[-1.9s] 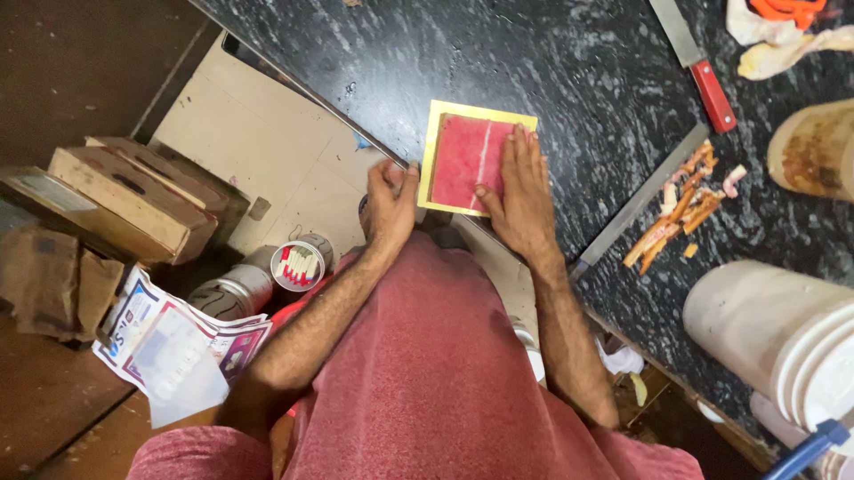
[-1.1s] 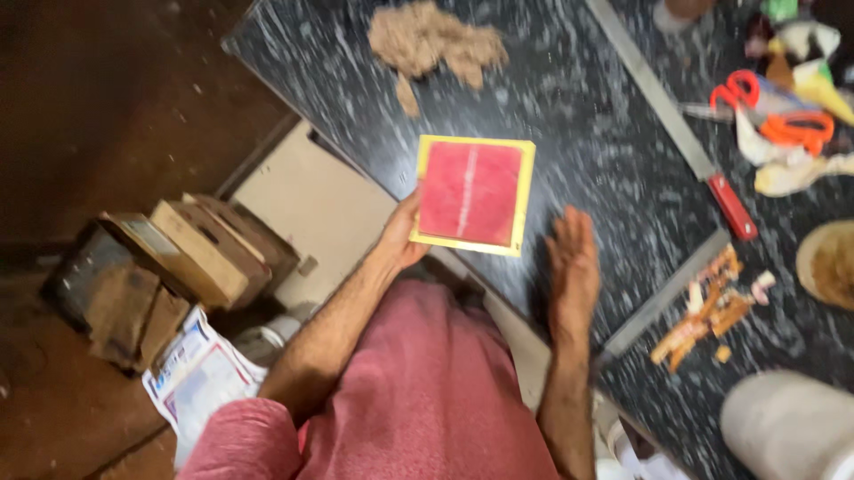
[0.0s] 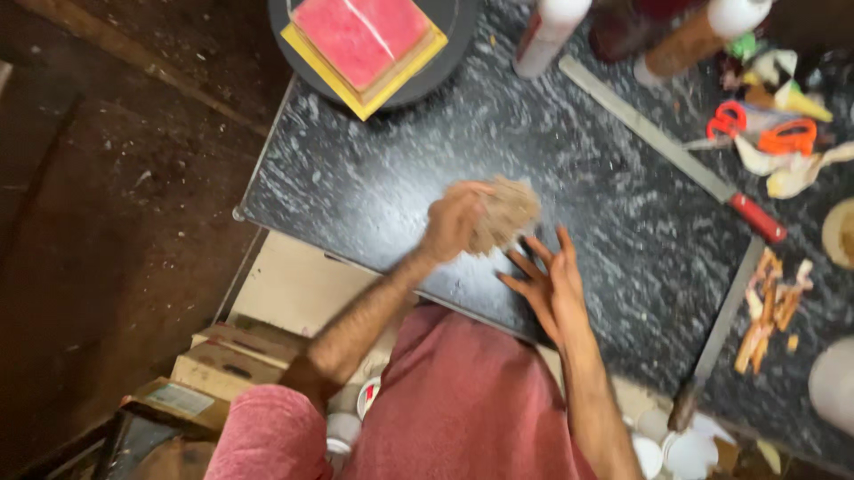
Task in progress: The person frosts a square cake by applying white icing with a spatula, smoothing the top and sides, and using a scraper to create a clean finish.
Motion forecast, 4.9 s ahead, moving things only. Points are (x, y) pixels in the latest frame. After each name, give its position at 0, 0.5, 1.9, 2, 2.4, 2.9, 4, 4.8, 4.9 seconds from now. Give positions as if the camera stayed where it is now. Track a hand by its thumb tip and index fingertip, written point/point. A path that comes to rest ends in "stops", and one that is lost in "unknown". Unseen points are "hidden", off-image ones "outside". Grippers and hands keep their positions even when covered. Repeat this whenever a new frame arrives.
brown rag: (496, 213) (523, 221) (443, 184) stops
long knife with brown wooden handle: (721, 327) (721, 327) (804, 367) (765, 344) (809, 313) (752, 334) (654, 181) (629, 307) (543, 304)
pile of cake trimmings: (770, 311) (770, 311) (716, 294) (661, 275) (618, 250) (618, 250) (618, 250) (512, 340) (500, 330)
black baking tray of cake scraps: hidden hidden hidden hidden hidden (364, 250) (435, 309) (479, 347) (469, 338)
left hand: (480, 206)/(482, 205) (489, 236)/(489, 215) unknown
right hand: (554, 263)/(557, 239) (508, 227)/(516, 211) (739, 407)/(750, 392) (719, 391)/(727, 375) (783, 367)/(790, 352) (734, 378)/(747, 363) (683, 229)/(677, 209) (644, 388)/(642, 367) (588, 377)/(585, 356)

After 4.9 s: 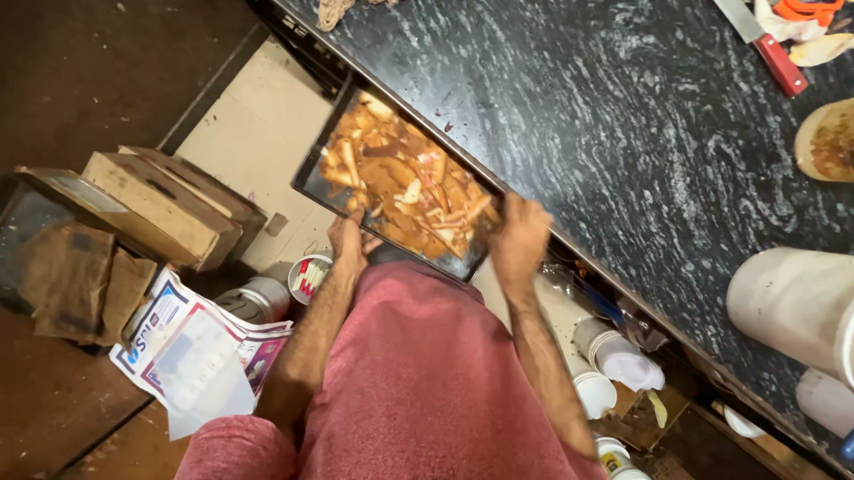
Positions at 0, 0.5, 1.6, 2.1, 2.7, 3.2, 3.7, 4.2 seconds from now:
square pink cake on yellow board: hidden hidden outside outside (557, 76) (558, 101) (581, 44) (581, 44)
brown rag: (336, 11) (336, 11) outside (617, 232) (634, 192) stops
round black turntable: hidden hidden outside outside (606, 50) (591, 78) (570, 79) (581, 46)
long knife with brown wooden handle: (491, 157) (497, 233) (601, 48) (601, 48) (601, 48) (601, 48) (601, 48) hidden
pile of cake trimmings: (443, 197) (373, 124) hidden hidden hidden hidden hidden hidden
black baking tray of cake scraps: (403, 180) (322, 92) hidden hidden hidden hidden (286, 38) (286, 38)
icing spatula with blue handle: outside outside outside outside outside outside (650, 149) (623, 145)
left hand: (361, 206)/(360, 203) (299, 114)/(307, 116) outside outside (496, 99)/(516, 73) (513, 165)/(529, 143) (510, 144)/(504, 135) (526, 155)/(536, 152)
right hand: (513, 230)/(517, 205) (537, 279)/(522, 240) outside (620, 219)/(632, 227) (815, 296)/(853, 289) outside (660, 245)/(685, 204) (622, 200)/(636, 156)

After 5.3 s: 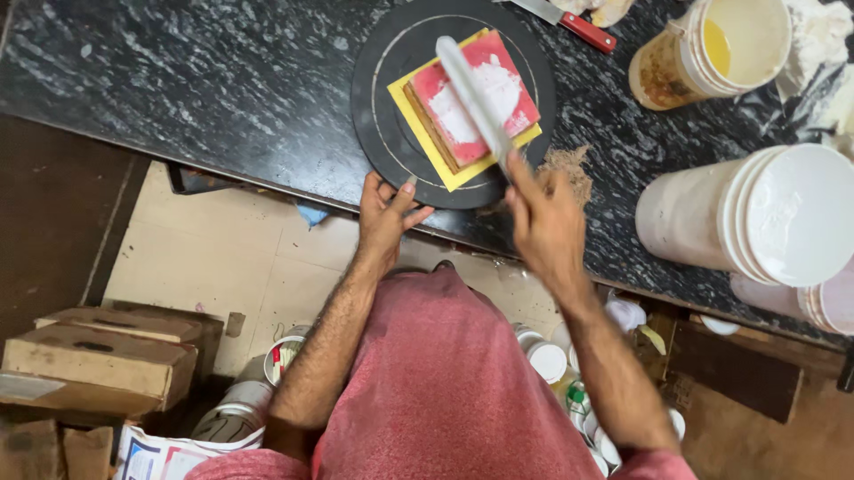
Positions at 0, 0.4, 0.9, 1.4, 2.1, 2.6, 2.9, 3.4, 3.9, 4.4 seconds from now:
icing spatula with blue handle: (494, 133) (479, 134) (497, 128) (546, 133) (526, 152) (538, 157) (489, 186) (489, 157) (521, 155) (538, 146)
right hand: (509, 196)/(509, 159) (503, 190)/(501, 152) (514, 180)/(516, 140) (544, 201)/(554, 166) (520, 196)/(516, 159) (539, 207)/(532, 172) (508, 239)/(504, 201) (509, 207)/(507, 172) (524, 203)/(512, 164) (528, 194)/(526, 160)

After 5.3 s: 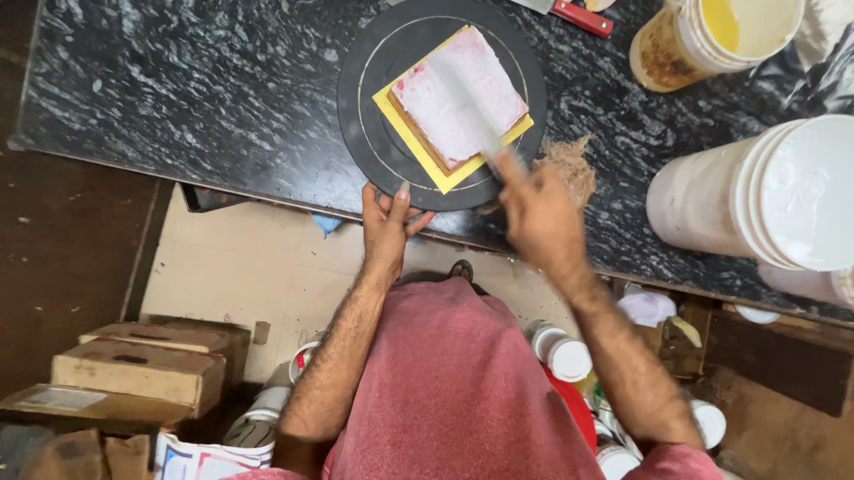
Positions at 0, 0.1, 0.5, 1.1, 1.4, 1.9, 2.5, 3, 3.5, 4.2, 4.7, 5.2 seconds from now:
square pink cake on yellow board: (456, 101) (456, 101) (439, 103) (453, 99) (447, 107) (453, 107) (436, 84) (445, 93) (455, 101) stops
round black turntable: (442, 104) (441, 102) (425, 115) (449, 102) (450, 119) (456, 117) (439, 90) (451, 102) (461, 108) stops
icing spatula with blue handle: (487, 140) (455, 163) (535, 158) (606, 171) (583, 154) (606, 175) (549, 107) (535, 114) (510, 180) (546, 122) (532, 124) (541, 142)
left hand: (403, 190)/(391, 174) (405, 189)/(393, 175) (396, 187)/(381, 168) (396, 156)/(396, 146) (377, 148)/(379, 138) (383, 147)/(383, 137) (362, 145)/(366, 139) (359, 142)/(369, 135) (385, 175)/(388, 172) (372, 166)/(376, 161) stops
right hand: (513, 191)/(506, 151) (492, 211)/(481, 172) (575, 175)/(517, 162) (670, 180)/(595, 179) (642, 154)/(586, 154) (673, 174)/(609, 167) (552, 160)/(549, 118) (548, 185)/(545, 150) (508, 215)/(518, 175) (537, 185)/(550, 143) (536, 186)/(530, 151) (532, 199)/(541, 161)

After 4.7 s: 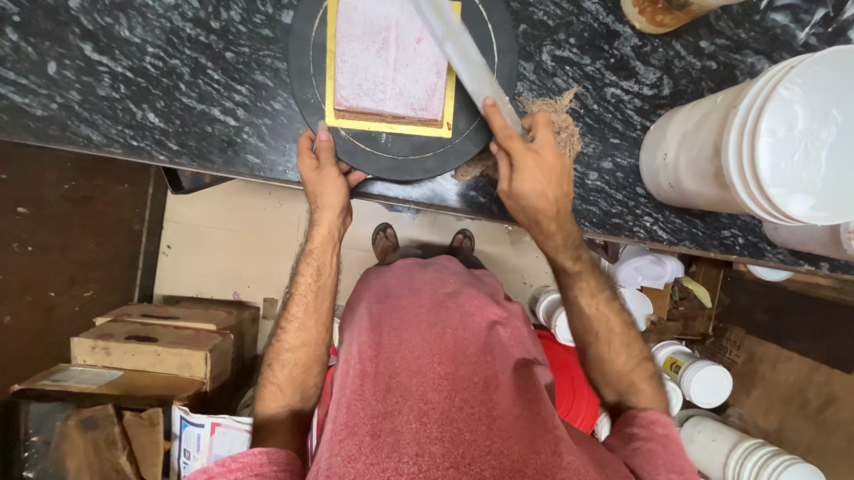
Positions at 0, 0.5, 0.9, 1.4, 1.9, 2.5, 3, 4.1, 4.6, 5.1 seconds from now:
square pink cake on yellow board: (391, 60) (390, 57) (390, 51) (419, 60) stops
brown rag: (551, 127) (551, 127) (551, 127) (551, 127) (573, 164) (541, 92) (566, 95) (554, 107) (597, 140) (597, 140)
round black turntable: (403, 69) (402, 64) (399, 58) (428, 63) stops
icing spatula with blue handle: (480, 83) (493, 102) (474, 172) (618, 186) (582, 213) (554, 254) (632, 363) (624, 292) outside (674, 226)
large white icing bucket: (755, 140) (755, 140) (755, 140) (755, 140) (755, 140) (755, 140) (755, 140) (755, 140) (705, 175) (687, 168)
left hand: (323, 133)/(332, 128) (322, 132)/(331, 131) (321, 134)/(330, 131) (537, 231)/(534, 197) (580, 214)/(554, 153) (582, 104)/(564, 91) (567, 128)/(580, 89) (571, 122)/(554, 113) (817, 187)/(799, 139) (783, 203)/(756, 152)
right hand: (492, 152)/(480, 113) (486, 168)/(497, 124) (474, 248)/(484, 199) (605, 245)/(607, 211) (578, 251)/(581, 235) (555, 314)/(565, 315) (612, 392)/(606, 404) (619, 344)/(622, 327) (833, 370)/outside (690, 272)/(707, 237)

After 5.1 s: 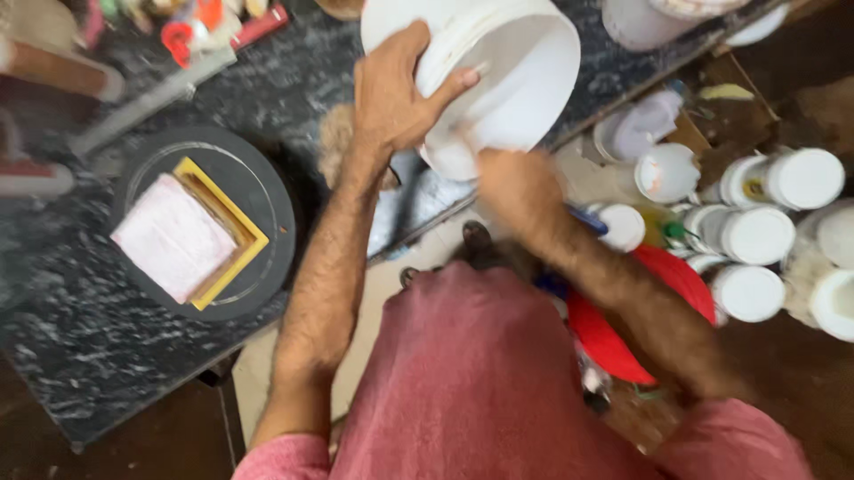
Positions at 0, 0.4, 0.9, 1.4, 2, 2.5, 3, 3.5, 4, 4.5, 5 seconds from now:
icing spatula with blue handle: (470, 147) (507, 66) (500, 114) (461, 165) (666, 156) (451, 144) (482, 126) (533, 78) (509, 85) (500, 127) (502, 137)
large white icing bucket: (478, 73) (470, 76) (488, 74) (487, 89) (463, 76) (483, 61) (479, 74) (470, 64) (471, 80) (480, 74) (457, 54)
left hand: (474, 79)/(425, 64) (467, 80)/(412, 70) (484, 95)/(427, 85) (483, 101)/(433, 65) (467, 98)/(416, 89) (468, 103)/(418, 92) (475, 117)/(431, 95) (474, 107)/(417, 82) (467, 103)/(404, 100) (469, 115)/(409, 114) (439, 90)/(396, 113)
right hand: (519, 166)/(506, 127) (492, 172)/(468, 135) (519, 162)/(506, 140) (517, 139)/(510, 140) (561, 104)/(529, 75) (497, 156)/(481, 130) (508, 158)/(500, 132) (563, 103)/(521, 57) (508, 142)/(508, 118) (507, 151)/(492, 128) (527, 187)/(506, 144)

